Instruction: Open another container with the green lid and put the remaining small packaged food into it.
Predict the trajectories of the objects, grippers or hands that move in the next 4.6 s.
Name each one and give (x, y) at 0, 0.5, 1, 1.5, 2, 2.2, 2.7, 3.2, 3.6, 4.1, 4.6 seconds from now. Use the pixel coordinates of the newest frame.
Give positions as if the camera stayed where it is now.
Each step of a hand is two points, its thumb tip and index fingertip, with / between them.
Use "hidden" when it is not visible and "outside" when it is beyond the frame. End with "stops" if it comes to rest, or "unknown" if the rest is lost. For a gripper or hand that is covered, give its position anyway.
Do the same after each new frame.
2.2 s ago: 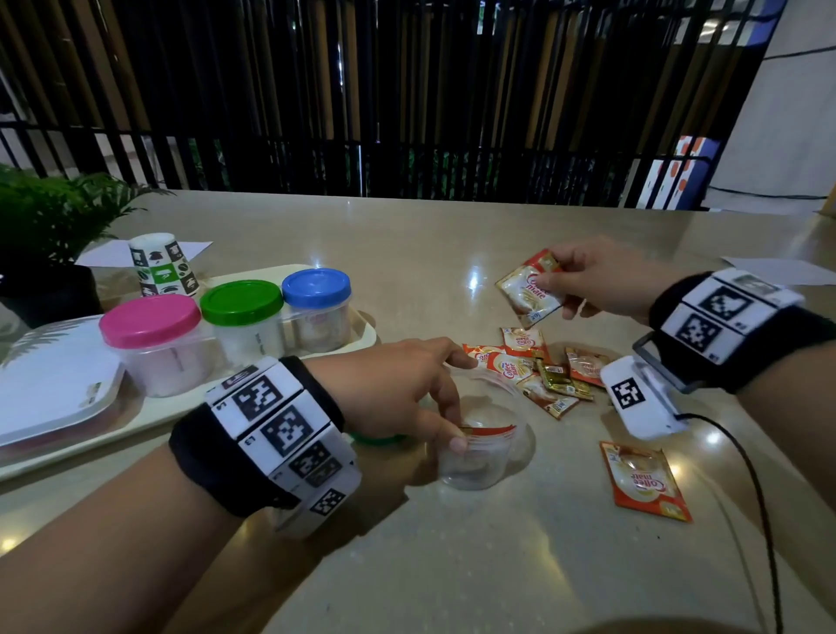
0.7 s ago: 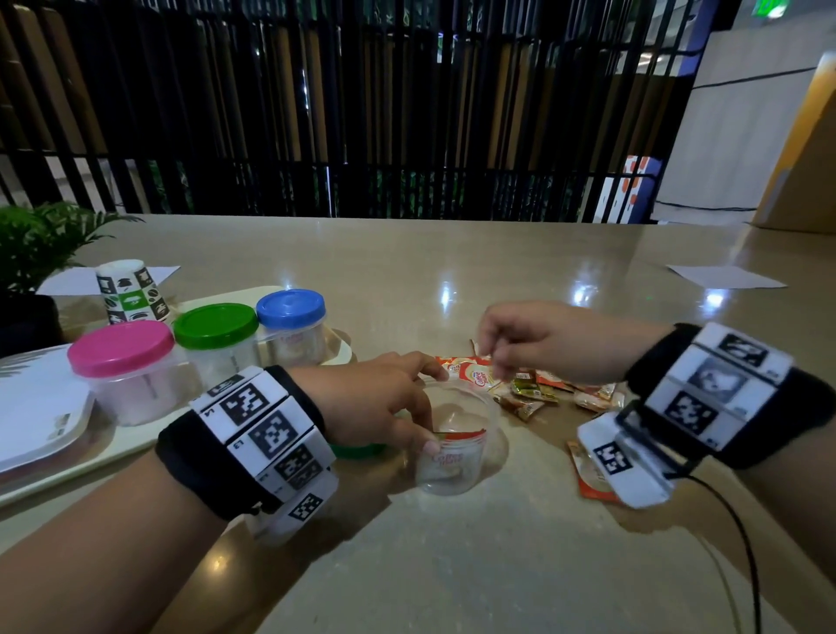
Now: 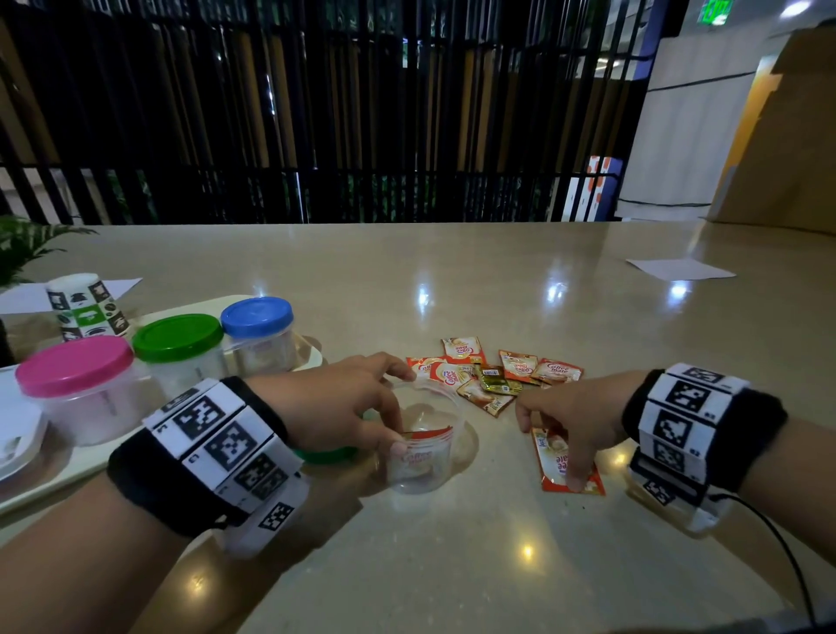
red creamer sachet: (564, 461) (508, 374) (423, 392) (417, 414) (415, 421) (421, 429) (427, 432) (427, 432) (427, 432) hidden hidden
red creamer sachet: (447, 374) (447, 374) hidden hidden hidden hidden (441, 375) (438, 368) (438, 309) (425, 407) (423, 431)
left hand: (412, 444)/(411, 435) (408, 445)/(413, 422) (409, 444)/(412, 391) (407, 444)/(402, 418) (409, 443)/(403, 427) (407, 442)/(407, 431) (407, 447)/(404, 435) (410, 446)/(407, 432) (410, 446)/(409, 432) (410, 449)/(412, 423) (412, 448)/(415, 410)
right hand: (570, 492)/(524, 437) (495, 364)/(491, 348) (415, 385)/(409, 368) (407, 414)/(408, 400) (418, 415)/(410, 426) (405, 411)/(407, 423) (422, 367)/(415, 348) (412, 357)/(415, 354) (426, 286)/(428, 291) (417, 398)/(407, 381) (418, 410)/(407, 421)

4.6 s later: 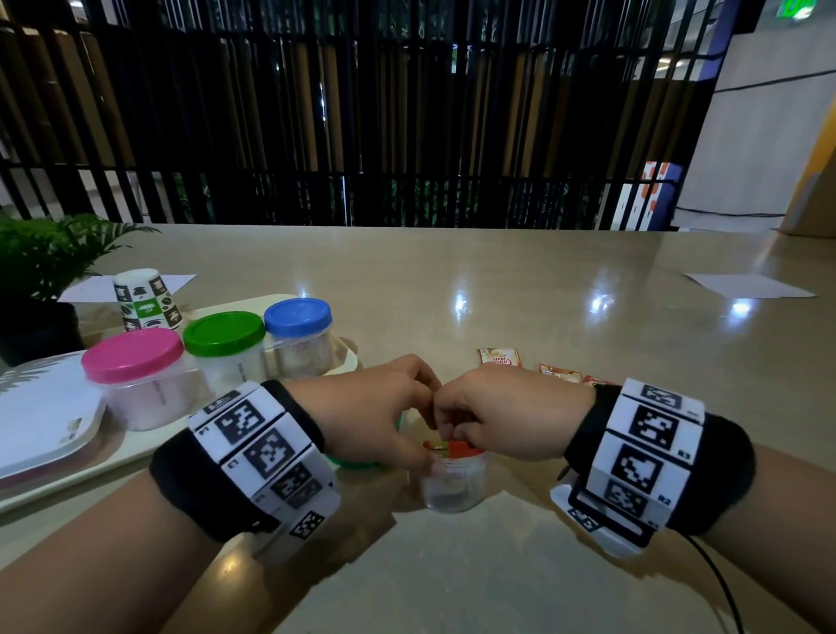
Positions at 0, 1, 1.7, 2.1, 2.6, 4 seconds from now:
red creamer sachet: (478, 385) (478, 385) (478, 385) (467, 382) (475, 319) (453, 431)
left hand: (442, 466)/(447, 425) (459, 481)/(458, 451) (458, 484)/(439, 453) (460, 481)/(445, 451) (459, 483)/(444, 453) (457, 481)/(442, 446)
right hand: (451, 426)/(439, 436) (444, 490)/(421, 436) (473, 347)/(469, 344) (470, 406)/(451, 369) (471, 312)/(472, 310) (444, 361)/(438, 378)

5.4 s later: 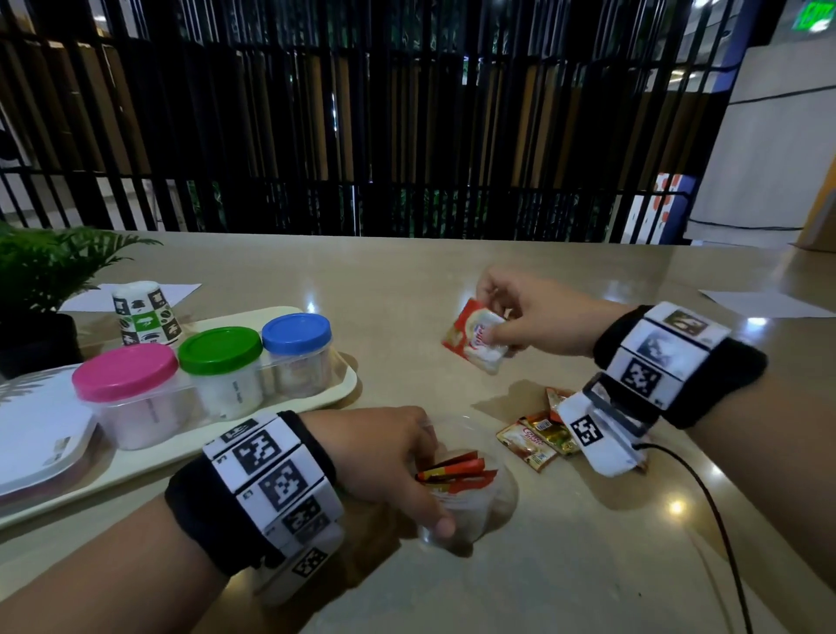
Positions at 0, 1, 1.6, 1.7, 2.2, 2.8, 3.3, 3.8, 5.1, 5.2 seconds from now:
red creamer sachet: (477, 335) (449, 453) (441, 473) (441, 475) (439, 467) (451, 460) hidden hidden hidden hidden
red creamer sachet: (526, 444) (526, 444) (526, 444) (526, 444) (526, 444) (526, 444) (523, 443) (498, 402) (447, 461) (446, 463)
right hand: (481, 337)/(482, 318) (452, 453)/(449, 446) (444, 457)/(428, 469) (445, 459)/(432, 472) (439, 454)/(435, 468) (488, 366)/(478, 376) (539, 457)/(495, 421) (494, 417)/(496, 403) (443, 443)/(438, 455) (447, 445)/(434, 459)

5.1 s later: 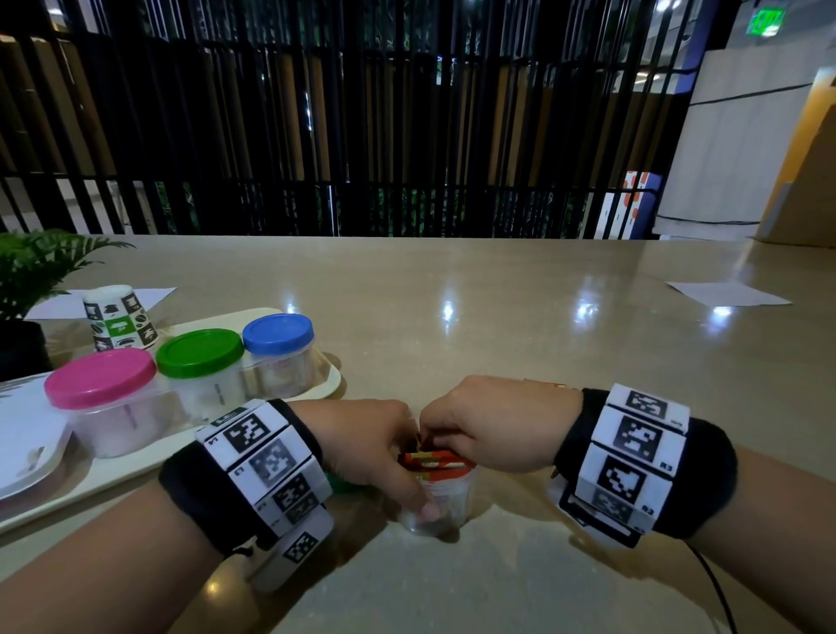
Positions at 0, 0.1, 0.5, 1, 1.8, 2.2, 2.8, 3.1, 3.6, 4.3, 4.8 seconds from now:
red creamer sachet: (547, 390) (547, 390) (547, 390) (547, 390) (543, 398) (533, 409) (524, 396) (502, 393) (490, 380) (436, 392) (430, 431)
left hand: (437, 509)/(441, 463) (439, 508)/(436, 462) (447, 511)/(439, 449) (447, 513)/(439, 464) (444, 508)/(418, 477) (443, 509)/(421, 470) (441, 509)/(420, 469) (441, 507)/(421, 465) (441, 507)/(420, 471) (442, 512)/(435, 463) (442, 513)/(417, 463)
right hand: (429, 435)/(425, 447) (433, 437)/(421, 452) (429, 437)/(416, 451) (411, 442)/(408, 451) (546, 444)/(516, 400) (535, 454)/(518, 418) (527, 418)/(504, 404) (508, 377)/(483, 364) (501, 363)/(488, 364) (434, 391)/(422, 376) (435, 429)/(440, 439)

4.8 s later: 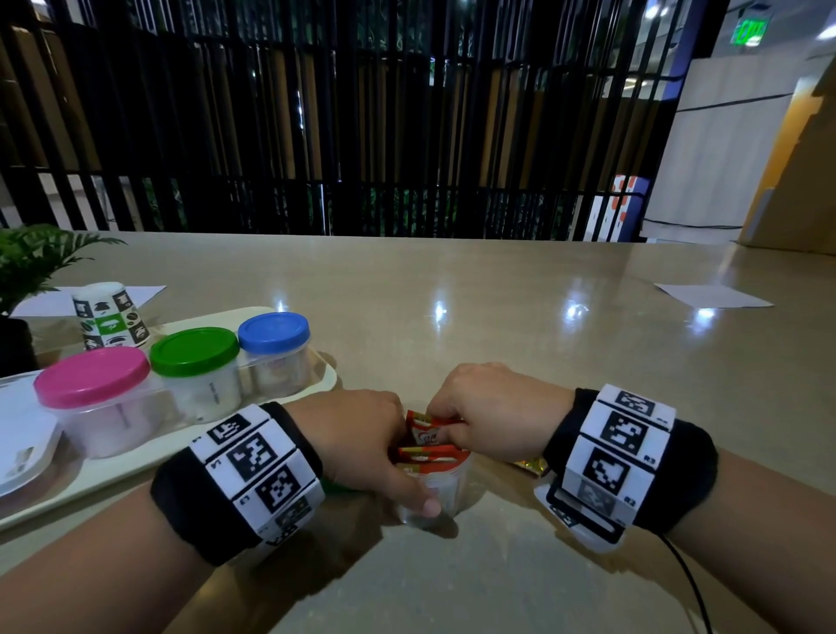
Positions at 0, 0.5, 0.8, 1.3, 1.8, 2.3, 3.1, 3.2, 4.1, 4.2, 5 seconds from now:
red creamer sachet: (428, 429) (420, 447) (422, 448) (420, 454) (420, 440) (427, 438) (429, 443) (429, 443) hidden hidden hidden
red creamer sachet with gold back: (532, 465) (532, 465) (532, 465) (532, 465) (532, 465) (526, 458) (521, 451) (522, 454) (467, 376) (461, 382) (428, 397)
left hand: (441, 510)/(414, 461) (445, 504)/(405, 457) (438, 497)/(416, 462) (440, 495)/(412, 449) (441, 499)/(418, 446) (448, 505)/(430, 445) (446, 505)/(429, 438) (445, 504)/(428, 437) (445, 506)/(426, 441) (445, 506)/(426, 442) (451, 513)/(446, 428)
right hand: (433, 428)/(437, 437) (429, 439)/(418, 451) (399, 427)/(411, 448) (391, 442)/(415, 461) (401, 447)/(426, 447) (414, 453)/(434, 447) (536, 474)/(493, 433) (531, 475)/(495, 433) (468, 373)/(467, 362) (461, 381)/(447, 351) (421, 420)/(421, 395)

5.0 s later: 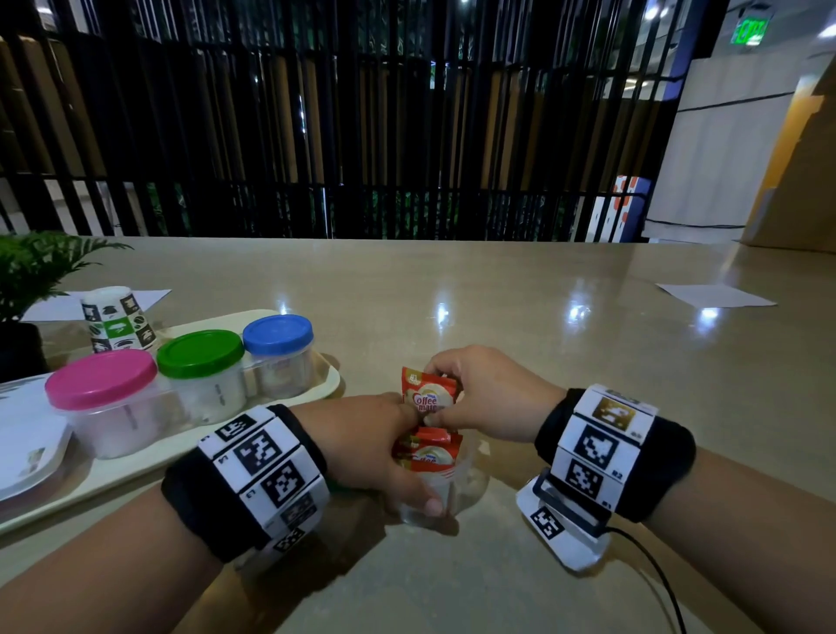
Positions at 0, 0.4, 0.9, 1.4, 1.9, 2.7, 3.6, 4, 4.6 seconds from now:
red creamer sachet with gold back: (428, 396) (426, 425) (430, 443) (432, 435) (432, 435) hidden hidden hidden hidden
red creamer sachet with gold back: (534, 408) (534, 408) (534, 408) (534, 408) (514, 404) (484, 351) (432, 404) (429, 425) (428, 440)
left hand: (452, 510)/(447, 427) (447, 503)/(429, 433) (448, 503)/(439, 435) (443, 502)/(429, 451) (440, 504)/(432, 454) (448, 500)/(438, 433) (433, 445)/(415, 389) (456, 465)/(436, 424) (463, 487)/(448, 447)
right hand: (422, 419)/(422, 394) (428, 415)/(443, 437) (421, 425)/(425, 439) (541, 362)/(533, 366) (511, 413)/(528, 408) (500, 347)/(483, 346) (447, 390)/(436, 397) (435, 414)/(429, 409) (428, 432)/(425, 435)

